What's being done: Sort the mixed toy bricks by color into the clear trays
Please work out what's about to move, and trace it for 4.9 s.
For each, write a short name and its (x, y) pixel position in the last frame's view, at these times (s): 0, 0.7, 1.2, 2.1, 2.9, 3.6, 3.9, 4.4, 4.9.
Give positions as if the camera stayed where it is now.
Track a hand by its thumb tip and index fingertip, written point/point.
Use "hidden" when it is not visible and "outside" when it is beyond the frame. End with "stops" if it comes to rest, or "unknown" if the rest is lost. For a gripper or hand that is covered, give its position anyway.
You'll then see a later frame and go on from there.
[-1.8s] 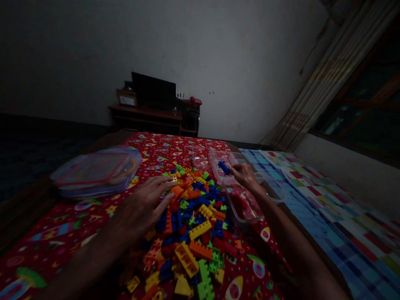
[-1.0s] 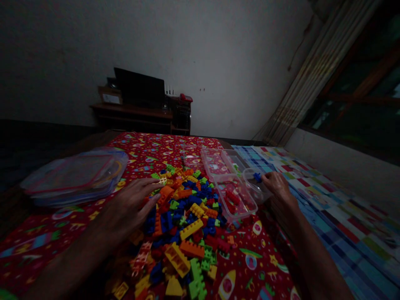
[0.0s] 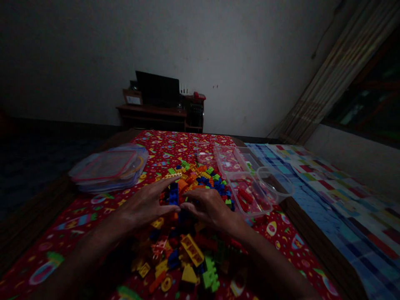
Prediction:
blue brick: (174, 194) (274, 159) hidden hidden hidden hidden hidden hidden hidden
long orange brick: (174, 212) (174, 212) (174, 212) (181, 193) (245, 158) hidden hidden hidden hidden
small blue brick: hidden hidden (167, 193) (176, 181) (175, 180) (177, 193) (174, 198) hidden hidden
left hand: (179, 208)/(181, 180) (166, 190)/(166, 186) (168, 193)/(166, 192) (177, 179)/(176, 181) (177, 180)/(173, 179) (178, 196)/(176, 195) (172, 196)/(177, 196) (172, 192)/(175, 194) (165, 187)/(169, 189)
right hand: (183, 206)/(182, 202) (271, 161)/(274, 162) (275, 165)/(275, 169) (190, 204)/(190, 196) (248, 164)/(246, 165) (209, 152)/(213, 154) (189, 177)/(193, 175) (206, 153)/(208, 161) (197, 157)/(202, 162)

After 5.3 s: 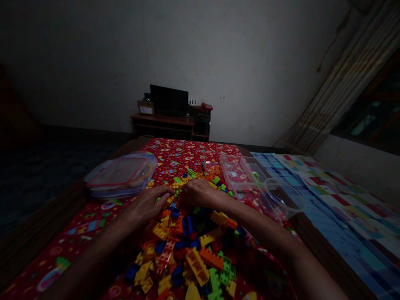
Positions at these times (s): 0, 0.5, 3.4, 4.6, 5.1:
chunky orange brick: (183, 199) (212, 161) hidden hidden hidden
left hand: (172, 195)/(175, 198) (174, 196)/(177, 201) (170, 225)/(172, 224) (172, 193)/(171, 193) (175, 198)/(175, 198)
right hand: (182, 203)/(185, 197) (213, 156)/(211, 160) (210, 208)/(202, 205) (214, 166)/(216, 171) (204, 182)/(205, 185)

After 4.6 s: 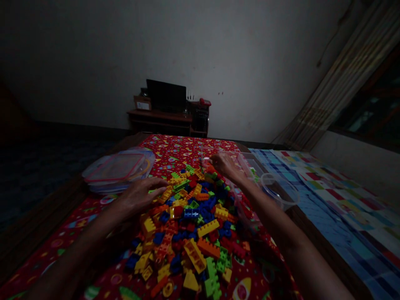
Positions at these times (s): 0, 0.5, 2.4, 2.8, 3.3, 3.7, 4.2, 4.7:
left hand: (169, 188)/(169, 188) (173, 192)/(173, 192) (158, 199)/(160, 194) (170, 188)/(170, 178) (174, 190)/(175, 185) (171, 188)/(173, 185) (176, 190)/(179, 186) (174, 190)/(177, 194)
right hand: (211, 161)/(213, 166) (202, 177)/(203, 180) (158, 239)/(157, 234) (196, 206)/(188, 194) (235, 168)/(238, 172) (224, 169)/(224, 174) (205, 178)/(202, 178) (186, 180)/(185, 181)

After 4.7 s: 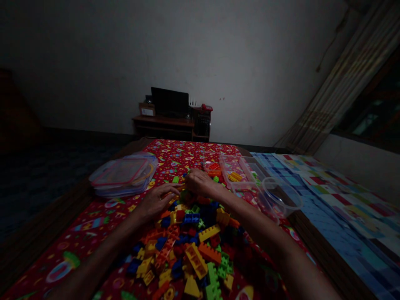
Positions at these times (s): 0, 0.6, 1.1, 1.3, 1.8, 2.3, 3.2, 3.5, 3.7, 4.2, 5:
long yellow brick: hidden (196, 171) (238, 165) hidden hidden hidden hidden hidden hidden hidden hidden
yellow brick: hidden hidden hidden hidden hidden (190, 194) (241, 164) hidden hidden hidden hidden
left hand: (176, 194)/(178, 198) (173, 197)/(175, 196) (172, 205)/(175, 193) (170, 204)/(175, 193) (174, 191)/(172, 180) (182, 194)/(182, 180) (178, 187)/(179, 187) (167, 180)/(168, 182) (165, 180)/(167, 182) (163, 184)/(167, 184) (170, 194)/(171, 186)
right hand: (188, 184)/(187, 185) (204, 173)/(205, 175) (242, 168)/(239, 168) (234, 169)/(231, 171) (202, 188)/(200, 187) (190, 199)/(186, 195) (243, 166)/(242, 164) (234, 162)/(234, 163) (205, 166)/(205, 169) (192, 173)/(192, 174) (223, 178)/(223, 176)

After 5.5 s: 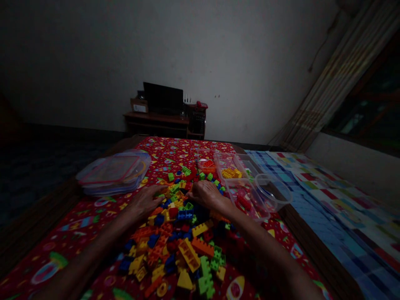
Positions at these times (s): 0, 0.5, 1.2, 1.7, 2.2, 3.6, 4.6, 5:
long yellow brick: hidden (209, 175) (232, 164) hidden hidden hidden hidden hidden
left hand: (166, 197)/(169, 190) (166, 194)/(168, 184) (167, 188)/(168, 181) (166, 190)/(166, 181) (167, 187)/(171, 185) (150, 182)/(152, 185) (179, 191)/(179, 188) (179, 198)/(180, 191)
right hand: (190, 195)/(195, 197) (212, 179)/(215, 180) (236, 164)/(233, 162) (192, 171)/(189, 174) (178, 177)/(178, 179) (226, 168)/(230, 175) (234, 173)/(229, 171) (234, 174)/(226, 171)

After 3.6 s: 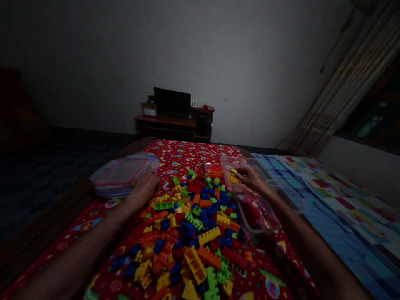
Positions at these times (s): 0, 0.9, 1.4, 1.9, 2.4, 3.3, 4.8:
left hand: (158, 185)/(160, 188) (185, 195)/(185, 191) (186, 202)/(187, 195) (201, 226)/(208, 210) (194, 212)/(195, 207) (191, 191)/(194, 186) (203, 184)/(200, 172)
right hand: (234, 173)/(237, 180) (242, 177)/(237, 175) (241, 179)/(233, 175) (231, 186)/(221, 184) (214, 211)/(215, 211) (204, 216)/(204, 216) (247, 186)/(244, 187)

